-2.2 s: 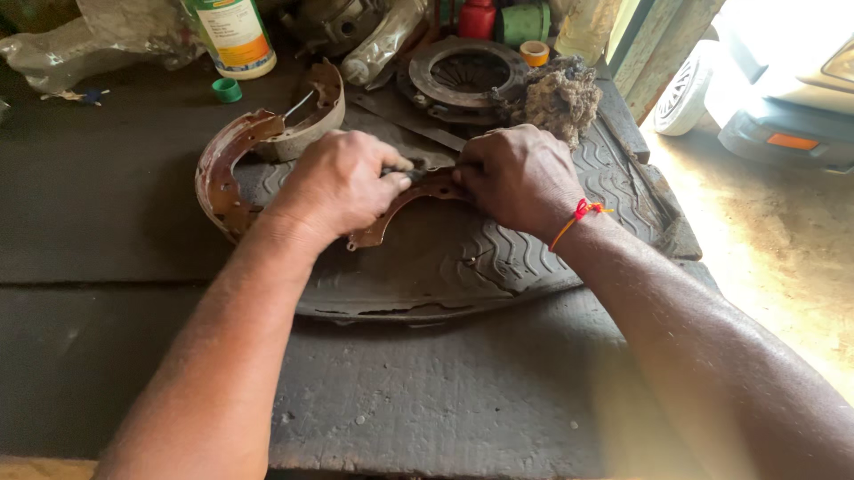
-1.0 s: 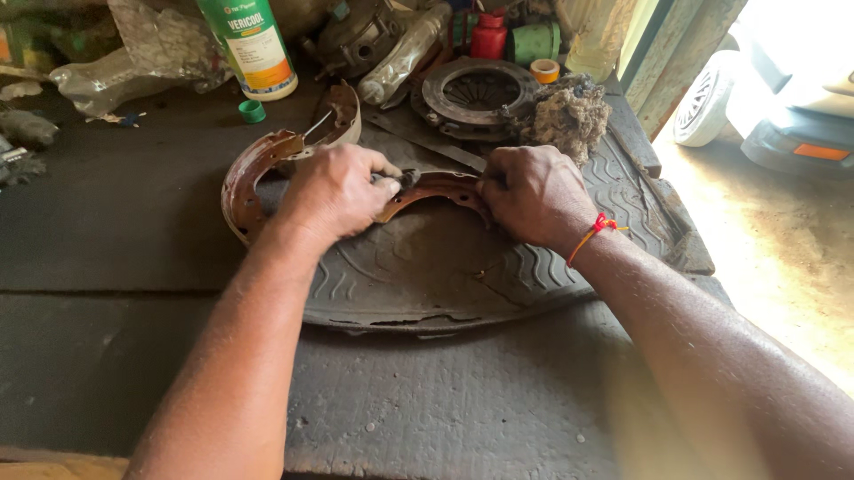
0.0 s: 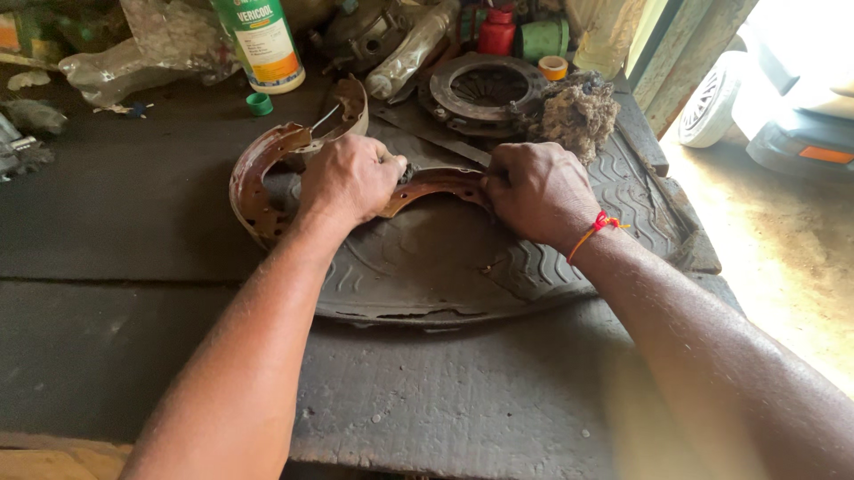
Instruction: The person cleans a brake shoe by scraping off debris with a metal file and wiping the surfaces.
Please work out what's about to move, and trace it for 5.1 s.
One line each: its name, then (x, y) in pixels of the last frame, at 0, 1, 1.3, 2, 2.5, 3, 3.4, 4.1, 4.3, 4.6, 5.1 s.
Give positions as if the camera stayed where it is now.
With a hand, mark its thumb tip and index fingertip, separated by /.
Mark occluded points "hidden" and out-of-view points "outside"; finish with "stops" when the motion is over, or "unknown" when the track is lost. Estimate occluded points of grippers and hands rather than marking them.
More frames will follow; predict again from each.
rusty curved brake shoe: (440, 183) (436, 180) (454, 186) (449, 184) (457, 186) (466, 191) (466, 191) (427, 183) (449, 197) (428, 211) (416, 195)
dark wiping cloth: (404, 173) (355, 190) (436, 188) (418, 171) (427, 173) (436, 175) (493, 130) (466, 193) (536, 121) (511, 162) (466, 127)
left hand: (402, 164)/(391, 176) (375, 157)/(368, 157) (430, 198)/(426, 191) (426, 159)/(430, 160) (422, 183)/(414, 202) (428, 142)/(439, 139) (429, 205)/(413, 147) (415, 208)/(413, 167) (401, 214)/(399, 189) (388, 215)/(385, 193) (391, 137)/(387, 156)
right hand: (486, 180)/(495, 178) (482, 181)/(492, 177) (480, 180)/(490, 178) (476, 176)/(488, 174) (475, 179)/(486, 174) (458, 168)/(464, 153) (482, 142)/(497, 120) (497, 177)/(474, 159) (561, 111)/(547, 93) (526, 146)/(509, 134) (498, 139)/(498, 120)

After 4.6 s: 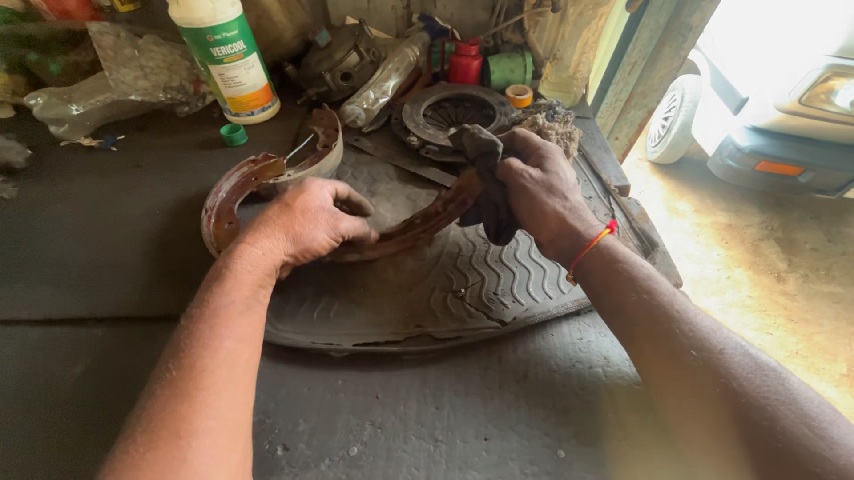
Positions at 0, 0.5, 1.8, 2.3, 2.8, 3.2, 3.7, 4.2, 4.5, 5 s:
rusty curved brake shoe: (407, 236) (393, 222) (372, 210) (363, 230) (352, 230) (355, 230) (353, 237) stops
dark wiping cloth: (488, 184) (440, 153) (390, 243) (534, 130) (397, 202) (498, 161) (407, 207) (397, 201) (452, 168) (514, 134)
left hand: (369, 239)/(366, 217) (369, 163)/(367, 181) (358, 158)/(346, 182) (320, 127)/(317, 173) (307, 122)/(321, 165) (304, 122)/(320, 164) (310, 117)/(323, 167) (301, 113)/(322, 160) (301, 112)/(319, 164) (295, 106)/(318, 152)
right hand: (502, 169)/(485, 157) (473, 164)/(472, 146) (431, 246)/(415, 221) (556, 127)/(557, 106) (418, 264)/(392, 239) (501, 169)/(488, 143) (421, 225)/(416, 193) (418, 216)/(409, 180) (464, 162)/(463, 144) (496, 183)/(501, 177)

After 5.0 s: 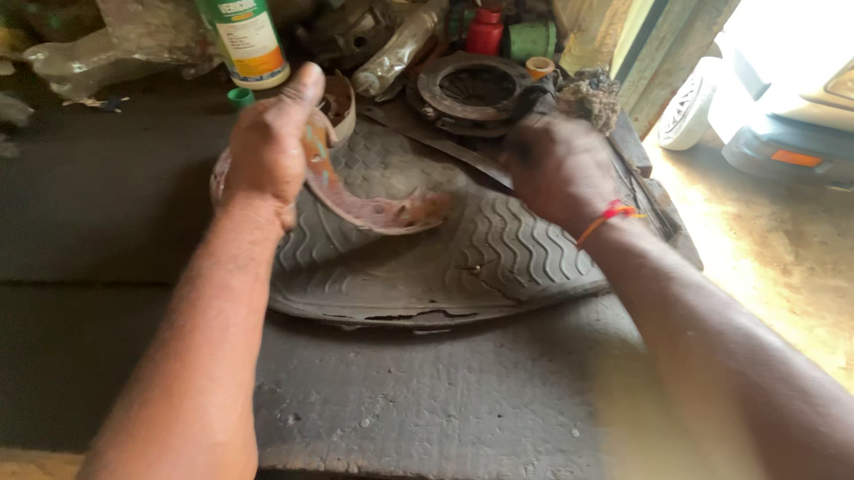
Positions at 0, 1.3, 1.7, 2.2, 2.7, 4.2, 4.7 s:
dark wiping cloth: (531, 109) (506, 122) stops
long flat metal file: (452, 149) (458, 81) (456, 82) (471, 81) (468, 77) (474, 79) (450, 91)
right hand: (509, 161)/(513, 156) (426, 170)/(425, 157) (422, 170)/(422, 158) (425, 162)/(424, 148) (421, 167)/(419, 150) (416, 174)/(418, 155) (405, 183)/(408, 167)

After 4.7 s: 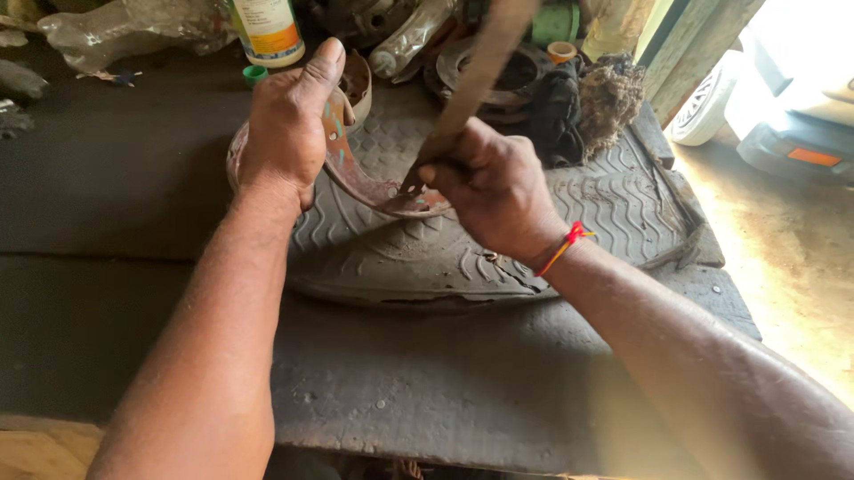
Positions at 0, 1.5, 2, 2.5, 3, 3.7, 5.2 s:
rusty curved brake shoe: (372, 195) (372, 193) (373, 195) (375, 191) (374, 194) (374, 192) (412, 194)
long flat metal file: (478, 80) (526, 69) (541, 68) (522, 76) (526, 77) (492, 79) (622, 80)
left hand: (332, 42)/(342, 113) (330, 49)/(339, 112) (328, 51)/(336, 114) (327, 51)/(332, 110) (327, 53)/(336, 109) (334, 51)/(343, 113) (367, 69)/(384, 116)
right hand: (428, 171)/(433, 155) (476, 151)/(480, 136) (478, 143)/(484, 127) (467, 154)/(469, 135) (471, 157)/(476, 137) (435, 190)/(433, 177) (474, 175)/(467, 155)

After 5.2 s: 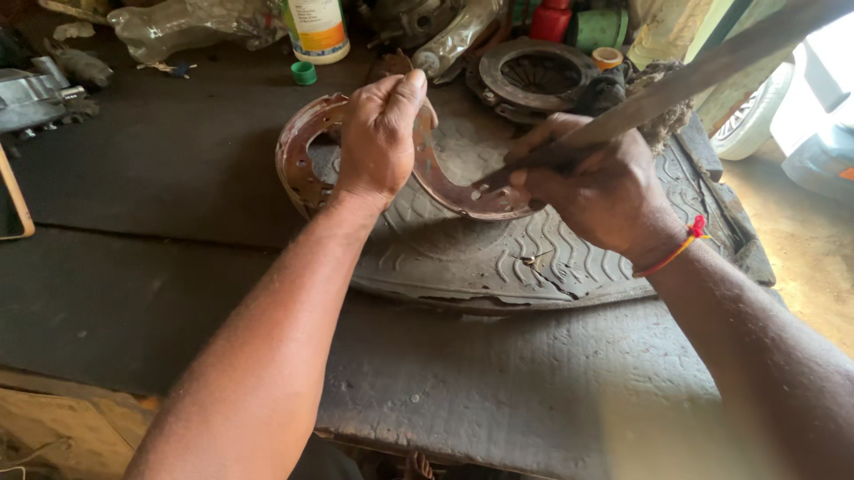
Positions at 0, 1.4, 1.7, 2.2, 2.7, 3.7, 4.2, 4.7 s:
long flat metal file: (674, 88) (648, 87) (654, 84) (624, 85) (578, 96) (613, 87) (592, 87) (602, 89)
left hand: (416, 73)/(428, 118) (413, 75)/(410, 115) (416, 76)/(410, 117) (412, 73)/(413, 116) (411, 76)/(415, 116) (406, 81)/(401, 121) (403, 79)/(410, 117) (403, 80)/(407, 113)
right hand: (515, 178)/(510, 158) (505, 166)/(497, 153) (506, 165)/(503, 152) (505, 174)/(499, 162) (510, 187)/(503, 175) (514, 174)/(513, 164) (508, 172)/(508, 156) (508, 174)/(506, 157)

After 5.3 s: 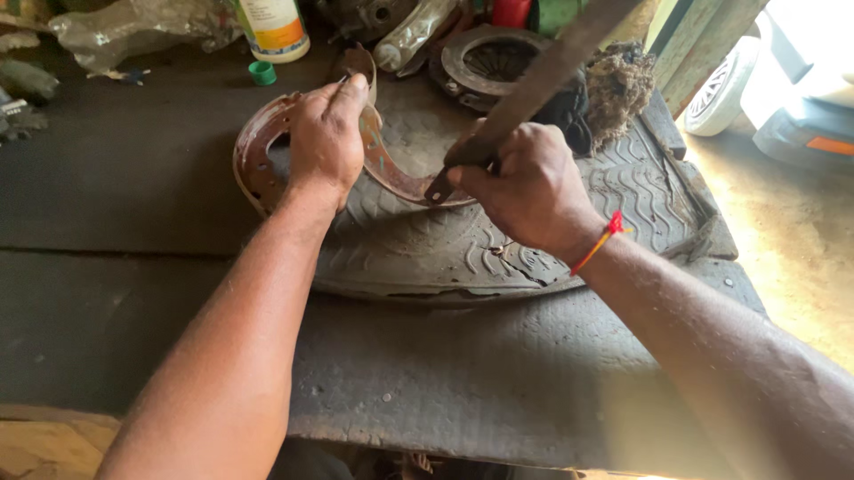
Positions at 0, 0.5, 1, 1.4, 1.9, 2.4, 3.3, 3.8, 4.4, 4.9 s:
long flat metal file: (543, 80) (567, 78) (557, 69) (549, 79) (549, 72) (523, 79) (534, 72) (537, 83) (569, 85) (589, 80)
right hand: (468, 167)/(465, 153) (479, 154)/(472, 146) (465, 162)/(469, 149) (466, 169)/(467, 155) (459, 156)/(460, 142) (446, 175)/(440, 166) (448, 171)/(442, 155) (447, 191)/(441, 181) (443, 193)/(441, 184) (453, 175)/(451, 164)

